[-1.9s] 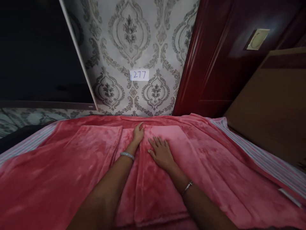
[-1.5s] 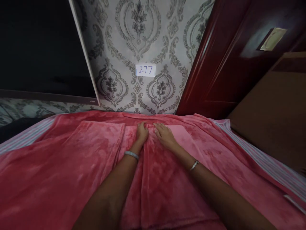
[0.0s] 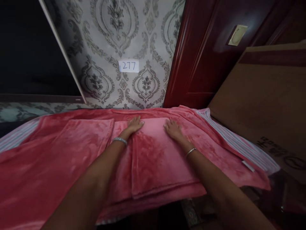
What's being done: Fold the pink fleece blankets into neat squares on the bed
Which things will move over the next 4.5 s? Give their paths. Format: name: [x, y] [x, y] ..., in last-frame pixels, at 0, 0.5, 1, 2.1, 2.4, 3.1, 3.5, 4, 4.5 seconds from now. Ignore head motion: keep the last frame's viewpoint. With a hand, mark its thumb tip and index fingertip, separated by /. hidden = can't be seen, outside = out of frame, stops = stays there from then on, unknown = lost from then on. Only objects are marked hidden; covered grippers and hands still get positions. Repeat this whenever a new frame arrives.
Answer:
pink fleece blanket: [130, 157] [130, 157] [130, 157] [130, 157] [127, 159] stops
left hand: [143, 122]/[140, 117] [143, 143]/[143, 135] [145, 142]/[144, 133] [106, 178]/[100, 167] [95, 170]/[101, 161] [111, 147]/[109, 142] [107, 139]/[108, 137] [112, 131]/[111, 133] [118, 133]/[117, 128]
right hand: [165, 124]/[166, 120] [150, 144]/[150, 134] [181, 144]/[181, 137] [158, 171]/[155, 159] stops

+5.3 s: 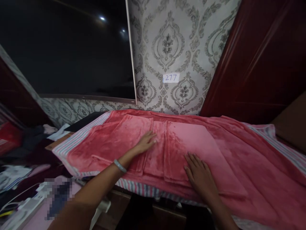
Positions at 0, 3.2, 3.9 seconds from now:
pink fleece blanket: [159, 149] [189, 149] [193, 148]
left hand: [153, 140]/[154, 134] [165, 149]/[158, 142] [169, 155]/[159, 141]

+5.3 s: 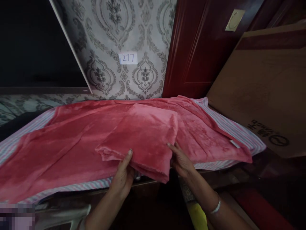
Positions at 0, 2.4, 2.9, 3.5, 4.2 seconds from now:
pink fleece blanket: [142, 141] [142, 135] [142, 134] [143, 133] [141, 133]
left hand: [133, 150]/[131, 146] [111, 123]/[107, 123] unknown
right hand: [166, 143]/[168, 135] [168, 124]/[170, 122] [164, 117]/[166, 119] [164, 117]/[166, 121] [176, 152]/[173, 136]

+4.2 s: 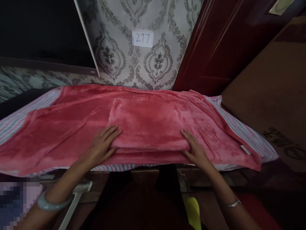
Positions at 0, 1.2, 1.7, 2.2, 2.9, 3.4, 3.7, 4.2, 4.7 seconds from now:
left hand: [116, 147]/[121, 132] [106, 148]/[108, 134] [107, 147]/[104, 132] [105, 147]/[105, 136] [95, 140]/[96, 130] [144, 116]/[141, 107] stops
right hand: [182, 148]/[181, 132] [185, 147]/[188, 136] [183, 146]/[184, 140] [189, 146]/[191, 149] [199, 140]/[198, 134] [156, 113]/[158, 105] [155, 115]/[157, 108] [155, 114]/[157, 107] [182, 114]/[178, 113]

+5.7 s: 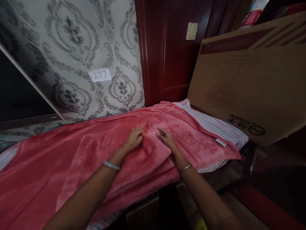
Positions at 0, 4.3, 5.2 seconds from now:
pink fleece blanket: [120, 163] [111, 166] [112, 165]
left hand: [142, 137]/[144, 139] [128, 132]/[131, 135] [132, 131]/[135, 126]
right hand: [157, 133]/[156, 128] [143, 133]/[145, 132] [158, 151]/[157, 158]

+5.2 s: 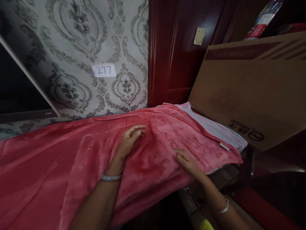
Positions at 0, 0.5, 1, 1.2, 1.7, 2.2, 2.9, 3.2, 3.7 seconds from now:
left hand: [142, 132]/[144, 127] [151, 145]/[150, 135] [144, 140]/[145, 133] [146, 141]/[145, 133] [146, 144]/[145, 135] [104, 153]/[98, 146] [100, 155]/[93, 148] stops
right hand: [173, 155]/[168, 162] [171, 150]/[169, 141] [151, 151]/[153, 140] [151, 152]/[154, 141] [146, 138]/[147, 130] [148, 143]/[149, 135] [147, 142]/[149, 135] [148, 142]/[150, 134] [162, 180]/[151, 163]

